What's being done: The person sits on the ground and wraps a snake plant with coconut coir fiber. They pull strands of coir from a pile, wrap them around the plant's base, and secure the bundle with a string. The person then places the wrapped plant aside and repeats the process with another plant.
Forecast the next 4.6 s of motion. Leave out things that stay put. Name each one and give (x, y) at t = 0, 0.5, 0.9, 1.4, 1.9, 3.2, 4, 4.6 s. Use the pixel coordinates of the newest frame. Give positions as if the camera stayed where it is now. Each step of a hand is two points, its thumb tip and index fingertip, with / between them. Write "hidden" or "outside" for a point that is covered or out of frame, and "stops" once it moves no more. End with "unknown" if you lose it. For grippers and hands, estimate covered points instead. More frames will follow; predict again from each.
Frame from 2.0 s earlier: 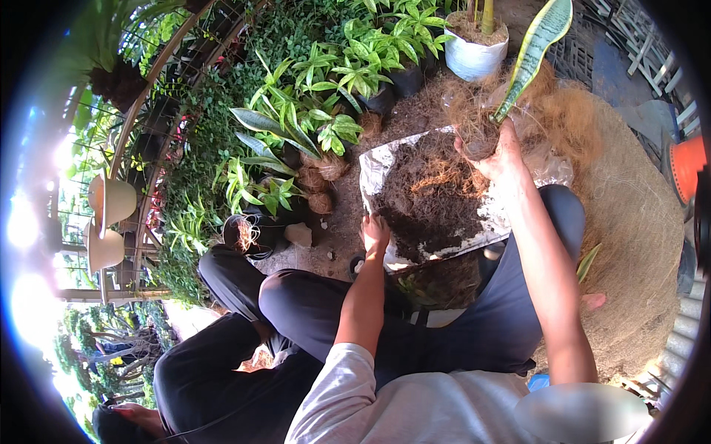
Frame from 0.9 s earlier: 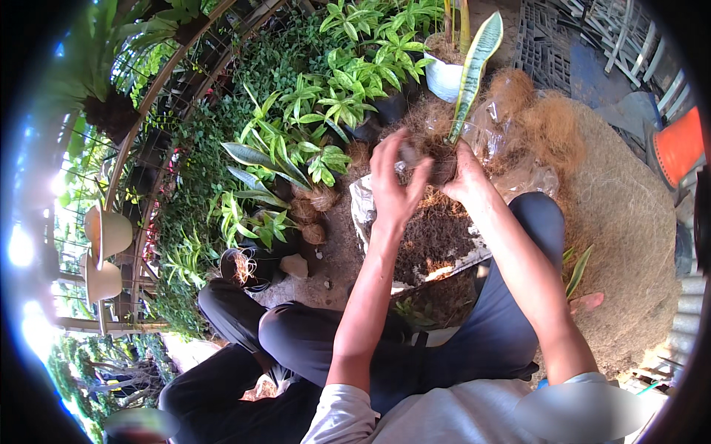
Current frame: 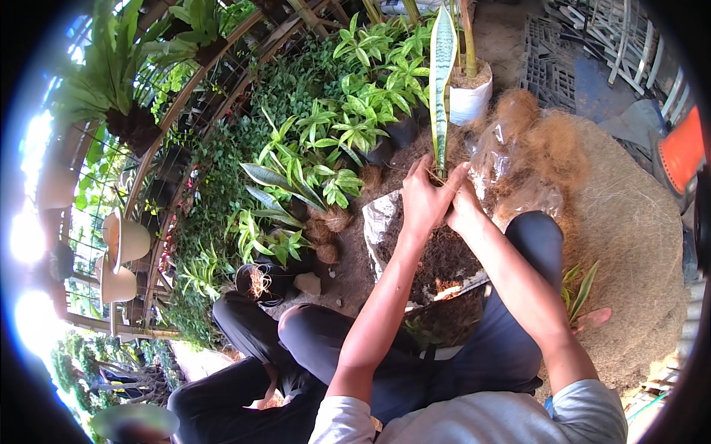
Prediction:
snake plant with soil and coir root ball: (440, 166) (421, 172) (382, 180) (410, 170) (412, 171) (383, 169) (382, 186) (410, 180)
left hand: (462, 168)/(434, 157) (433, 173)/(426, 174) (391, 169)/(397, 168) (398, 168)/(395, 166) (431, 169)/(426, 160) (390, 168)/(410, 161) (402, 177)/(399, 172) (439, 179)/(433, 172)
right hand: (451, 162)/(435, 162) (452, 157)/(432, 160) (416, 162)/(410, 162) (425, 166)/(422, 161) (434, 165)/(420, 164) (405, 171)/(407, 156) (433, 159)/(416, 147) (441, 168)/(419, 167)

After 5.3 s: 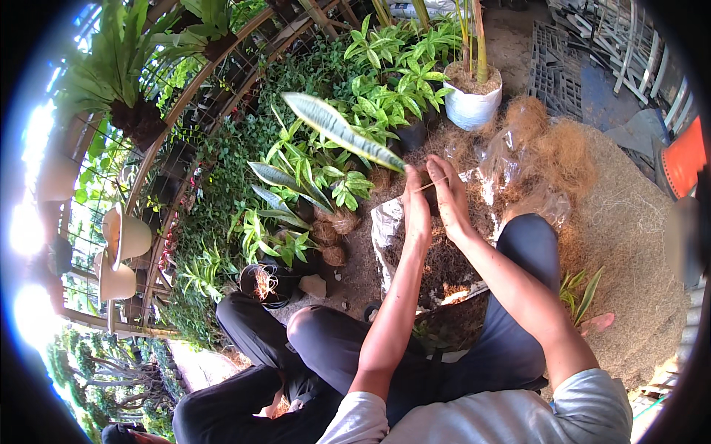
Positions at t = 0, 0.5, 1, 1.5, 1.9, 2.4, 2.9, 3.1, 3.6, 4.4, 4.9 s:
snake plant with soil and coir root ball: (403, 169) (426, 170) (432, 175) (435, 171) (439, 180) (438, 160) (441, 168) (454, 150) (431, 163) (436, 170) (442, 163)
left hand: (411, 169)/(423, 170) (417, 176)/(422, 166) (423, 179)/(423, 169) (427, 178)/(415, 164) (421, 179)/(418, 171) (432, 171)/(427, 166) (421, 165)/(432, 165) (416, 158)/(413, 149) (415, 165)/(413, 162) (413, 159)/(406, 152) (403, 171)/(410, 152)
right hand: (436, 163)/(429, 159) (445, 168)/(434, 168) (444, 172)/(433, 167) (447, 168)/(436, 167) (449, 173)/(436, 176) (446, 166)/(436, 166) (447, 161)/(435, 162) (451, 150)/(438, 148) (435, 161)/(420, 154) (445, 154)/(419, 155) (422, 159)/(415, 157)

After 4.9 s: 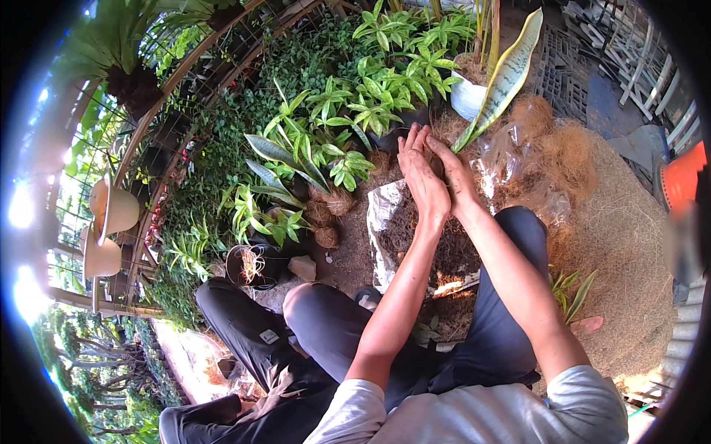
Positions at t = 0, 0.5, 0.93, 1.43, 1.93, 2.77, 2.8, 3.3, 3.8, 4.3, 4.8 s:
snake plant with soil and coir root ball: (454, 149) (458, 154) (455, 155) (461, 156) (459, 159) (470, 158) (468, 158) (463, 165) (466, 161) (471, 154) (477, 159)
left hand: (415, 152)/(422, 134) (417, 147)/(420, 142) (413, 148)/(424, 152) (426, 147)/(435, 150) (423, 154)/(421, 145) (454, 157)/(431, 146) (451, 156)/(433, 148) (432, 158)/(432, 162) (430, 154)/(436, 150) (433, 152)/(431, 139) (432, 153)/(432, 135)
right hand: (434, 142)/(425, 140) (440, 150)/(432, 152) (433, 146)/(429, 136) (438, 149)/(432, 141) (436, 153)/(431, 152) (458, 147)/(445, 153) (455, 148)/(444, 153) (444, 155)/(435, 152) (445, 152)/(437, 150) (451, 149)/(441, 149) (452, 148)/(439, 147)

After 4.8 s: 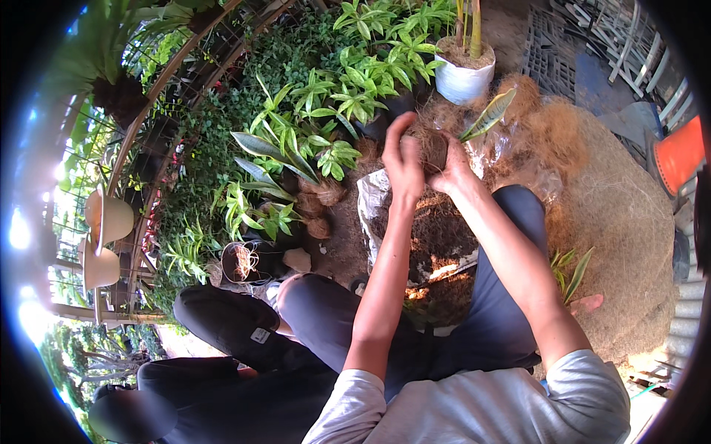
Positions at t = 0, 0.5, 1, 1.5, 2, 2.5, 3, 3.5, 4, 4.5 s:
snake plant with soil and coir root ball: (460, 139) (456, 133) (472, 146) (482, 144) (476, 144) (472, 144) (469, 146) (467, 144) (468, 132) (464, 147)
left hand: (413, 135)/(413, 117) (419, 137)/(421, 124) (389, 140)/(403, 134) (425, 243)/(404, 211) (409, 243)/(404, 214) (407, 234)/(405, 215) (403, 238)/(398, 223) (400, 243)/(397, 230) (400, 189)/(391, 181) (443, 152)/(436, 144)
right hand: (435, 130)/(421, 130) (437, 131)/(425, 131) (453, 136)/(442, 135) (466, 134)/(453, 133) (458, 135)/(444, 136) (454, 136)/(443, 137) (451, 136)/(439, 139) (447, 136)/(436, 138) (450, 126)/(435, 128) (439, 139)/(426, 140)

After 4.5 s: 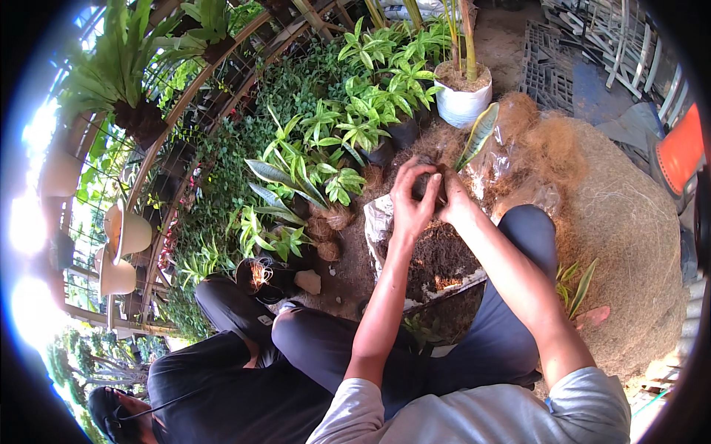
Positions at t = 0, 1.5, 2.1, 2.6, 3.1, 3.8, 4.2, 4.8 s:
snake plant with soil and coir root ball: (455, 170) (447, 162) (433, 171) (420, 171) (427, 169) (439, 163) (437, 166) (428, 164)
left hand: (433, 176)/(427, 169) (393, 162)/(412, 147) (398, 171)/(410, 165) (388, 179)/(396, 171) (394, 170)/(401, 159) (403, 167)/(400, 153) (399, 162)/(401, 155) (392, 173)/(395, 165)
right hand: (432, 164)/(420, 166) (425, 163)/(417, 163) (412, 168)/(413, 157) (392, 180)/(406, 160) (409, 170)/(409, 165) (424, 160)/(417, 156) (419, 163)/(414, 158) (411, 165)/(409, 155)

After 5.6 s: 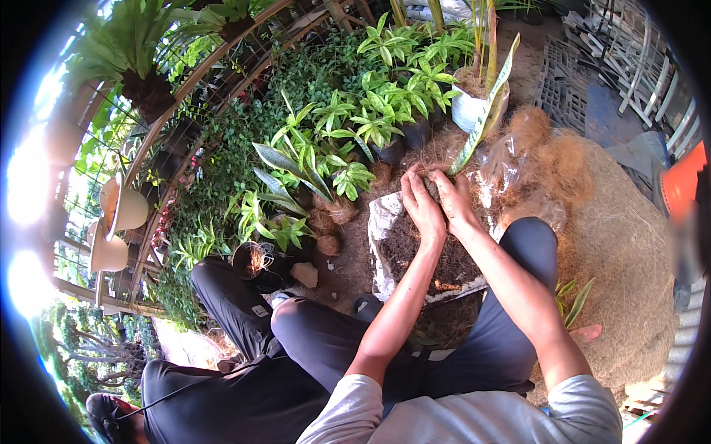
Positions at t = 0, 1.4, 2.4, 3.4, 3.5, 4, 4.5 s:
snake plant with soil and coir root ball: (451, 172) (439, 163) (422, 163) (444, 158) (445, 157) (443, 164) (440, 167)
left hand: (411, 176)/(418, 167) (410, 170)/(423, 158) (428, 169)/(419, 160) (424, 173)/(427, 150) (423, 168)/(422, 148) (429, 171)/(425, 156) (427, 174)/(428, 165)
right hand: (432, 173)/(427, 173) (431, 172)/(438, 166) (451, 148)/(428, 150) (454, 156)/(440, 154) (454, 156)/(439, 153) (455, 160)/(445, 161) (453, 163)/(442, 164)

